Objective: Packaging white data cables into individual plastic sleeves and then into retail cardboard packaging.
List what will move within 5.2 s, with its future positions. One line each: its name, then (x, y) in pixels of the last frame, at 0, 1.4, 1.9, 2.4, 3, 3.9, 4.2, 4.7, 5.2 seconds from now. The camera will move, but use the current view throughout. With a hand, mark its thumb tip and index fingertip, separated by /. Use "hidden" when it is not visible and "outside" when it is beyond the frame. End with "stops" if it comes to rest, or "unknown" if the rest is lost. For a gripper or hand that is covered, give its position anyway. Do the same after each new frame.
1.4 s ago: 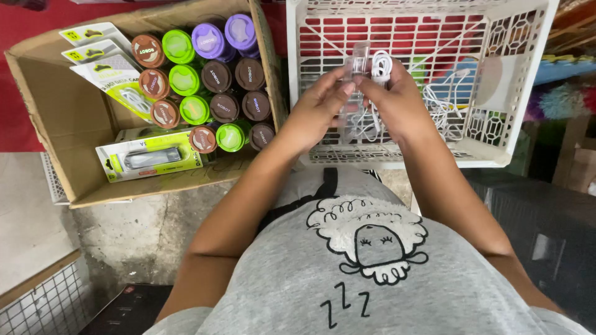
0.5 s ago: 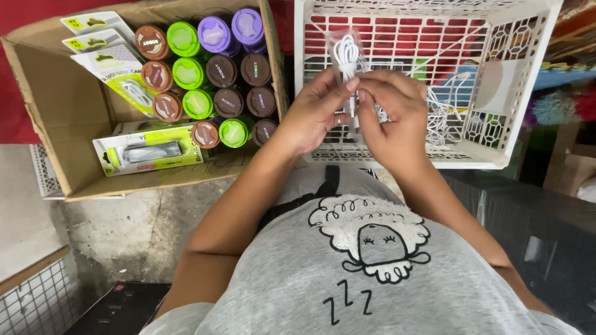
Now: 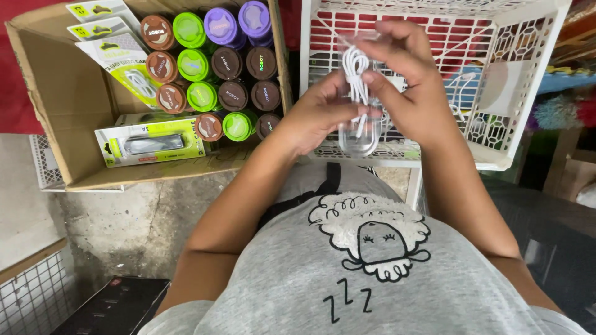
white data cable: (358, 84) (363, 95) (394, 85) (406, 71) (397, 67) (341, 84) (323, 86) (360, 106) (366, 109)
clear plastic sleeve: (359, 96) (359, 101) (384, 84) (401, 65) (394, 58) (338, 79) (321, 82) (353, 100) (361, 105)
green and white retail card: hidden hidden hidden hidden (256, 9) (291, 55) (279, 54) (245, 42) (255, 40)
left hand: (362, 107)/(370, 77) (362, 99)/(355, 75) unknown
right hand: (368, 78)/(363, 44) (376, 79)/(371, 69) (424, 73)/(427, 68) (429, 83)/(426, 74) (433, 72)/(430, 57) (351, 120)/(362, 77) (349, 136)/(336, 94) (377, 126)/(370, 105) (391, 117)/(371, 106)

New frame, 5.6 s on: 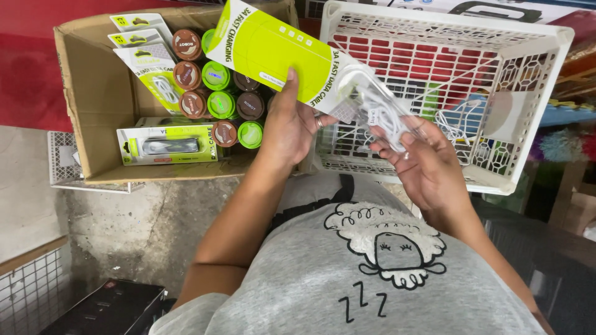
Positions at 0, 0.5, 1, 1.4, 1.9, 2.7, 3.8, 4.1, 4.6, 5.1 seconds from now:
white data cable: (384, 116) (375, 120) (369, 123) (364, 121) (366, 124) (362, 125) (352, 124) (350, 119) (364, 117) (365, 124)
clear plastic sleeve: (378, 109) (372, 115) (363, 114) (358, 115) (362, 119) (356, 119) (346, 116) (342, 113) (358, 114) (361, 121)
green and white retail card: (287, 58) (295, 61) (302, 68) (303, 71) (283, 62) (304, 72) (312, 84) (312, 86) (343, 102) (356, 115)
left hand: (288, 71)/(321, 66) (311, 84)/(334, 78) (355, 119)/(353, 95) (348, 114)/(349, 97) (276, 71)/(317, 70) (336, 106)/(343, 94) (350, 99)/(344, 68) (339, 92)/(338, 65) (273, 84)/(288, 60) (331, 118)/(322, 82)
right hand: (404, 136)/(393, 115) (395, 133)/(378, 120) (389, 136)/(373, 120) (384, 137)/(368, 120) (387, 137)/(370, 120) (383, 141)/(370, 125) (373, 136)/(353, 120) (378, 136)/(360, 119) (400, 137)/(395, 124) (396, 145)/(395, 122)

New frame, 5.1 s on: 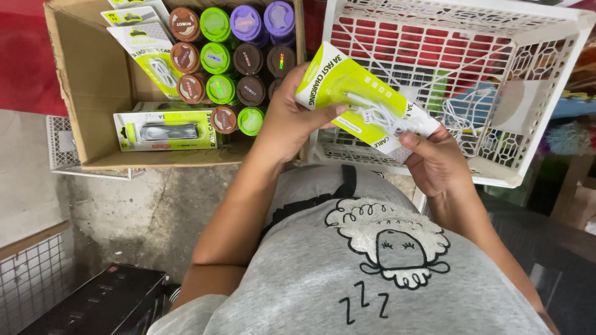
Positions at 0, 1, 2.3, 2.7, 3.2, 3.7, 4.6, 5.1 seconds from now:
white data cable: (374, 114) (390, 125) (293, 61) (289, 76) (223, 73) (175, 52) stops
clear plastic sleeve: (371, 111) (386, 122) (292, 64) (289, 79) (225, 75) (177, 54) stops
green and white retail card: (365, 104) (387, 118) (298, 53) (289, 71) (219, 66) (157, 42) stops
white data cable: hidden hidden hidden hidden hidden (392, 93) (375, 58) (379, 66)
left hand: (338, 107)/(330, 68) (362, 116)/(348, 69) (285, 85)/(255, 55) (290, 80)/(265, 58) (229, 61)/(184, 46) (307, 37)/outside (364, 69)/(353, 37) (381, 69)/(386, 67)
right hand: (405, 137)/(405, 113) (421, 135)/(421, 115) (327, 46)/(330, 28) (307, 71)/(305, 54) (362, 38)/(368, 15) (408, 88)/(395, 80) (391, 70)/(389, 62) (392, 86)/(388, 79)

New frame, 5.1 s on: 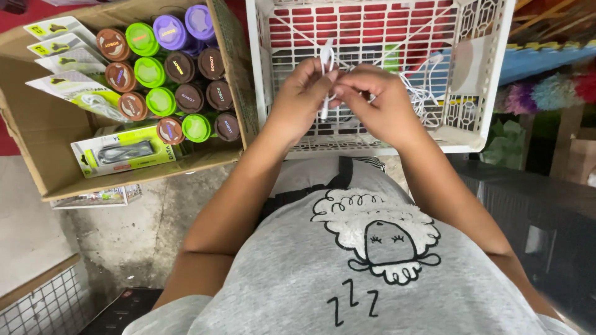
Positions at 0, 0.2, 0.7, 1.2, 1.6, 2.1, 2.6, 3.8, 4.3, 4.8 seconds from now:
white data cable: (327, 74) (325, 75) (331, 89) (295, 81) (327, 95) (339, 99) (313, 88) (310, 89) (312, 89) (332, 92)
left hand: (331, 77)/(336, 73) (326, 80)/(332, 73) (339, 102)/(334, 83) (306, 71)/(318, 84) (337, 96)/(341, 96) (346, 119)/(352, 110) (321, 84)/(330, 85) (325, 81)/(330, 85) (324, 86)/(331, 86) (352, 93)/(358, 91)
right hand: (343, 92)/(337, 87) (362, 86)/(358, 62) (347, 87)/(345, 82) (349, 105)/(348, 87) (349, 103)/(347, 102) (350, 105)/(349, 95) (357, 97)/(350, 88) (362, 88)/(357, 63) (353, 94)/(351, 91) (346, 95)/(339, 86)

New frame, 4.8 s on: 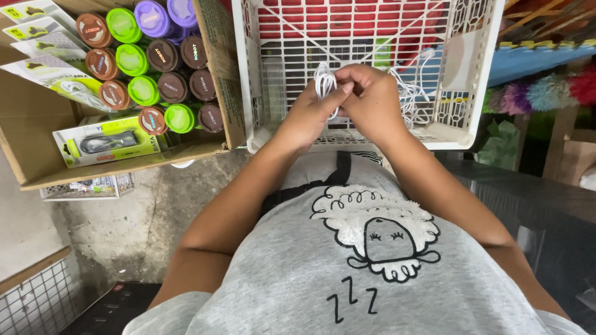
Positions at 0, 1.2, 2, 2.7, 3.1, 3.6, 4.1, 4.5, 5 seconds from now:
white data cable: (325, 86) (319, 89) (313, 103) (258, 74) (257, 70) (300, 77) (275, 61) (269, 69) (284, 65)
clear plastic sleeve: hidden hidden hidden (304, 86) (312, 76) (325, 70) (302, 57) (305, 65) (315, 60)
clear plastic sleeve: hidden hidden hidden hidden (315, 76) (330, 71) (331, 76) (330, 99) hidden
left hand: (345, 87)/(352, 85) (332, 100)/(331, 84) (332, 117)/(332, 108) (265, 71)/(272, 80) (283, 82)/(276, 80) (318, 90)/(320, 84) (286, 73)/(289, 67) (290, 76)/(293, 79) (299, 76)/(301, 78)
right hand: (339, 89)/(333, 79) (333, 82)/(333, 87) (320, 97)/(304, 88) (298, 87)/(310, 74) (315, 78)/(320, 62) (335, 76)/(333, 44) (343, 74)/(338, 50) (319, 89)/(316, 80) (355, 50)/(355, 42)

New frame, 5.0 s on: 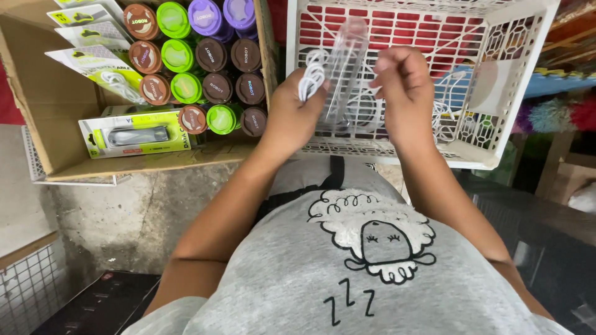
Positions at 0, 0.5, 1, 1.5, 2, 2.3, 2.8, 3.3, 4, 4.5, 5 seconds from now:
white data cable: (312, 76) (326, 59) (349, 69) (321, 59) (357, 72) (351, 69) (340, 68) (315, 69) (336, 79) (353, 71) (342, 77)
clear plastic sleeve: (343, 74) (347, 81) (353, 77) (353, 80) (357, 74) (356, 74) (348, 77) (346, 90) (344, 84) (351, 79) (344, 79)
left hand: (326, 88)/(327, 90) (326, 81)/(336, 67) (341, 90)/(339, 53) (324, 75)/(327, 57) (345, 91)/(353, 52) (345, 88)/(344, 53) (339, 91)/(332, 55) (318, 73)/(323, 64) (329, 85)/(338, 76) (333, 88)/(343, 71) (338, 92)/(312, 40)
right hand: (380, 67)/(380, 59) (357, 89)/(358, 54) (355, 91)/(361, 56) (361, 91)/(361, 52) (361, 87)/(361, 53) (362, 88)/(362, 50) (355, 94)/(354, 61) (351, 94)/(355, 63) (336, 120)/(330, 121) (336, 121)/(333, 121) (348, 103)/(358, 98)

